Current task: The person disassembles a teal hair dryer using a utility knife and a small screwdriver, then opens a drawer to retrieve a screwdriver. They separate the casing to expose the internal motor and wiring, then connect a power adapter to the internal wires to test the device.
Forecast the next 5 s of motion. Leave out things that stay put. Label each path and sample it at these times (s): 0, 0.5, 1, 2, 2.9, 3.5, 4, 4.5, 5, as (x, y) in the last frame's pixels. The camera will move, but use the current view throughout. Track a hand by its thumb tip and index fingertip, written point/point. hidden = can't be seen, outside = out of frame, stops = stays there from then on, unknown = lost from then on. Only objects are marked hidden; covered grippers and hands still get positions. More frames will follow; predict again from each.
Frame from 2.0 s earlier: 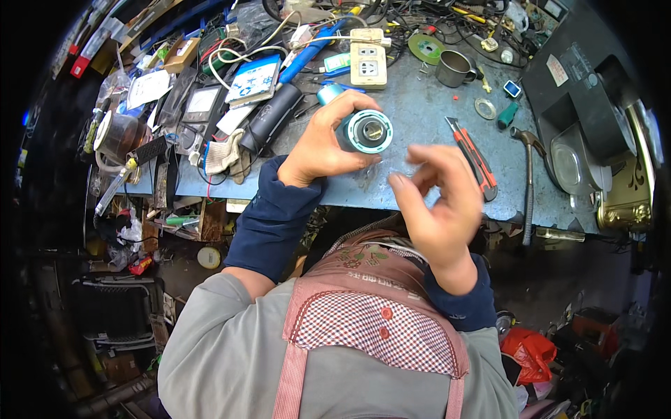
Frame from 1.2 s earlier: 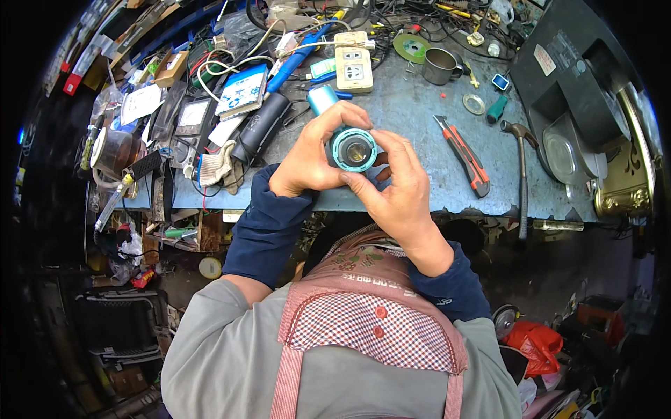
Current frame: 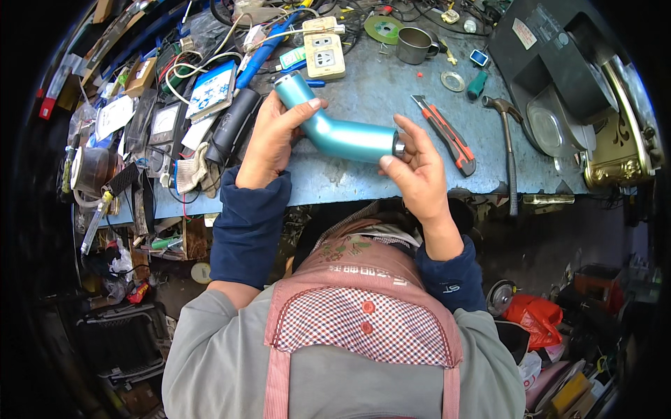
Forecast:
teal hair dryer: (335, 136) (333, 126) (336, 122) (330, 135) (370, 115) (372, 118) stops
red and black utility knife: (447, 135) (447, 135) (447, 135) (447, 135) (443, 124) (438, 187) (424, 192) (423, 192) (419, 195)
left hand: (313, 101)/(309, 89) (288, 84)/(309, 86) (287, 79)/(311, 83) (305, 78)/(315, 81) (399, 75)/(383, 73) (391, 86)/(379, 73) (387, 87)/(375, 76) stops
right hand: (384, 157)/(389, 123) (404, 121)/(380, 135) (407, 121)/(382, 128) (368, 174)/(379, 127) (442, 138)/(452, 123) (432, 172)/(430, 164) (412, 171)/(417, 168) (413, 173)/(416, 168) (408, 170)/(419, 177)

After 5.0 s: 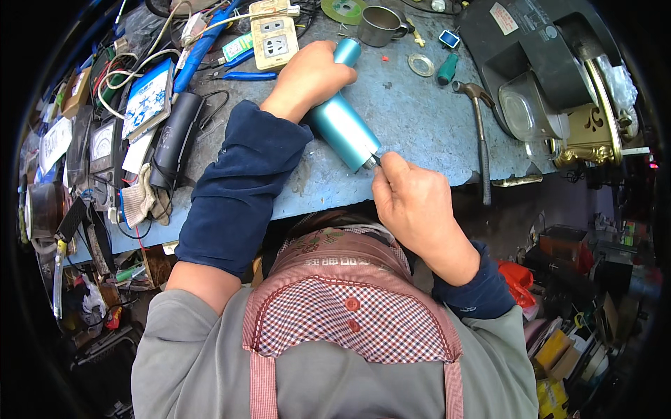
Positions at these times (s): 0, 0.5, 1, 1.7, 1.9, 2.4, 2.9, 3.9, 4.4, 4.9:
teal hair dryer: (334, 113) (333, 116) (332, 114) (365, 77) (357, 78) (335, 102) (356, 96) (359, 97) (371, 100) (372, 94)
red and black utility knife: (393, 199) (398, 217) (394, 203) (402, 219) (407, 216) (416, 196) (427, 183) (429, 178) (445, 178) (464, 119)
left hand: (348, 75)/(334, 64) (348, 74)/(333, 65) (347, 74)/(332, 62) (325, 52)/(333, 15) (310, 40)/(327, 20) (326, 110)/(322, 78) (335, 110)/(340, 80) (331, 108)/(339, 81) (336, 102)/(338, 86) (346, 99)/(346, 90)
right hand: (378, 171)/(391, 178) (376, 169)/(384, 183) (375, 169)/(389, 176) (401, 167)/(390, 175) (407, 165)/(395, 173) (402, 166)/(403, 165) (413, 159)/(419, 163) (413, 157)/(423, 166) (448, 139)/(442, 140) (472, 90)/(478, 82)

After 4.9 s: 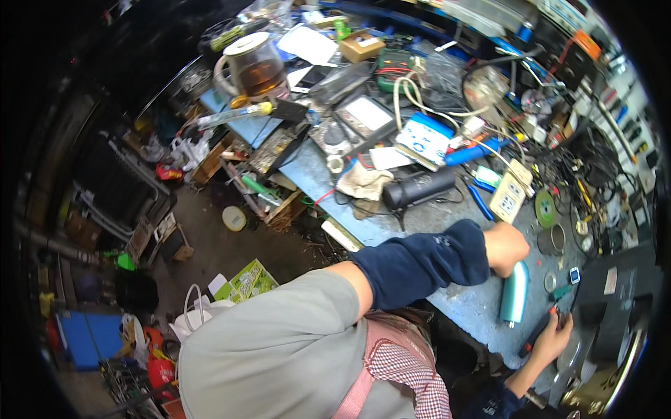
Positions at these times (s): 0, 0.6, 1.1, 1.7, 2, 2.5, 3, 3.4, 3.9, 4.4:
teal hair dryer: (517, 274) (515, 260) (515, 260) (515, 260) (513, 266) (530, 198) (503, 105) (522, 132) (504, 228) (502, 231)
red and black utility knife: (541, 330) (537, 309) (538, 312) (538, 323) (538, 323) (538, 323) (538, 323) (538, 323) (538, 323) hidden
dirty white work glove: (363, 183) (363, 183) (375, 184) (512, 339) (530, 358) (463, 298) (456, 246) (463, 290) (524, 257) (540, 313)
left hand: (502, 264)/(506, 258) (445, 172)/(442, 159) (364, 166)/(366, 162) (476, 343)/(494, 337) (484, 261)/(513, 245) (506, 199)/(511, 178) (490, 135)/(476, 113) (504, 160)/(499, 136) (494, 233)/(513, 219) (482, 222)/(500, 212)
right hand: (561, 315)/(568, 312) (538, 323)/(540, 318) (534, 316)/(536, 311) (514, 338)/(521, 318) (521, 351)/(534, 344) (416, 322)/(459, 290) (420, 273)/(444, 239) (442, 317)/(455, 288) (523, 278)/(533, 262) (548, 327)/(557, 317)

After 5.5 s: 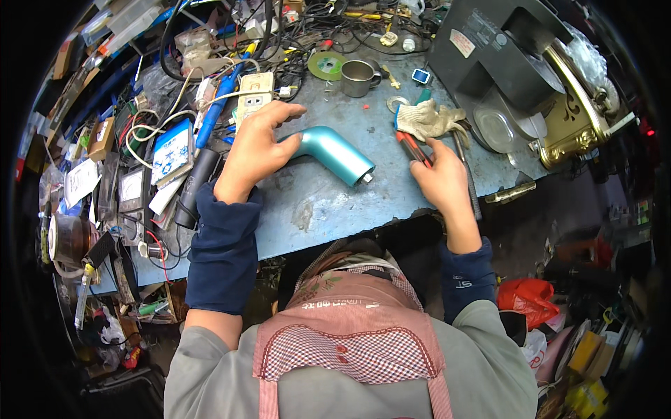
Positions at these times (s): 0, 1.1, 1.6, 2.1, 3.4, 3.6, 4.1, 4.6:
teal hair dryer: (325, 145) (329, 147) (329, 145) (331, 147) (332, 147) (332, 147) (332, 148) (335, 164)
red and black utility knife: (416, 153) (394, 197) (393, 199) (391, 191) hidden hidden (406, 222) (390, 195)
left hand: (297, 138)/(302, 109) (347, 166)/(323, 124) (347, 180)/(320, 122) (355, 187)/(322, 123) (353, 180)/(319, 127) (354, 183)/(320, 127) (334, 176)/(331, 123) (335, 171)/(343, 146)
right hand: (419, 167)/(430, 142) (386, 191)/(388, 175) (384, 197)/(381, 179) (387, 196)/(380, 179) (398, 192)/(385, 169) (396, 194)/(385, 170) (397, 194)/(392, 182) (362, 181)/(376, 136)

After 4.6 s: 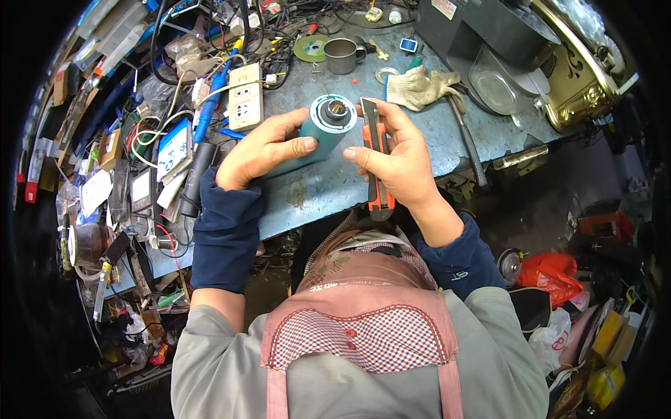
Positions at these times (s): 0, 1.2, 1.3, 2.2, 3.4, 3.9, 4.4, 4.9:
teal hair dryer: (318, 138) (322, 131) (324, 132) (326, 133) (321, 133) (326, 132) (330, 124) (321, 138)
red and black utility knife: (376, 162) (363, 154) (361, 154) (358, 149) hidden (406, 102) (401, 97) (401, 97)
left hand: (319, 145)/(330, 122) (341, 126)/(323, 82) (342, 125)/(323, 82) (342, 123)/(322, 80) (334, 123)/(320, 81) (337, 119)/(321, 82) (344, 125)/(328, 85) (333, 116)/(326, 82)
right hand: (348, 152)/(359, 107) (353, 133)/(353, 122) (351, 132)/(352, 121) (348, 128)/(351, 122) (348, 127)/(355, 120) (392, 77)/(397, 71) (352, 113)/(348, 82) (341, 112)/(345, 74)

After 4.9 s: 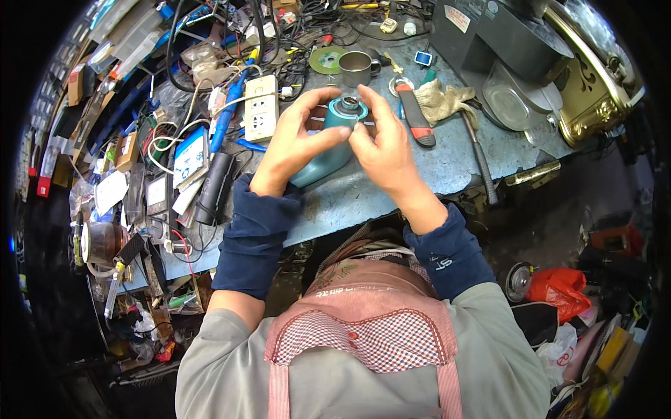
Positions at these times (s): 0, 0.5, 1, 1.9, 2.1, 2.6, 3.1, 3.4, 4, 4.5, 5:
teal hair dryer: (335, 149) (327, 148) (343, 129) (331, 150) (358, 132) (366, 126) (368, 135) stops
black plastic tool box: hidden hidden hidden hidden hidden hidden hidden (442, 213) (444, 262) stops
left hand: (346, 131)/(339, 97) (339, 122)/(331, 97) (345, 125)/(332, 94) (370, 171)/(386, 125) (397, 174)/(415, 150) (394, 196)/(406, 166) (387, 280)/(391, 265) (380, 216)/(380, 208) (424, 208)/(432, 224) (419, 217)/(425, 226) (422, 229)/(421, 230)
right hand: (354, 127)/(358, 89) (338, 130)/(346, 92) (340, 138)/(350, 83) (387, 191)/(392, 136) (415, 196)/(425, 151) (418, 200)/(429, 189) (433, 192)/(447, 181) (457, 221)/(471, 206) (519, 264)/(517, 256) (519, 249)/(527, 245) (424, 284)/(429, 274)

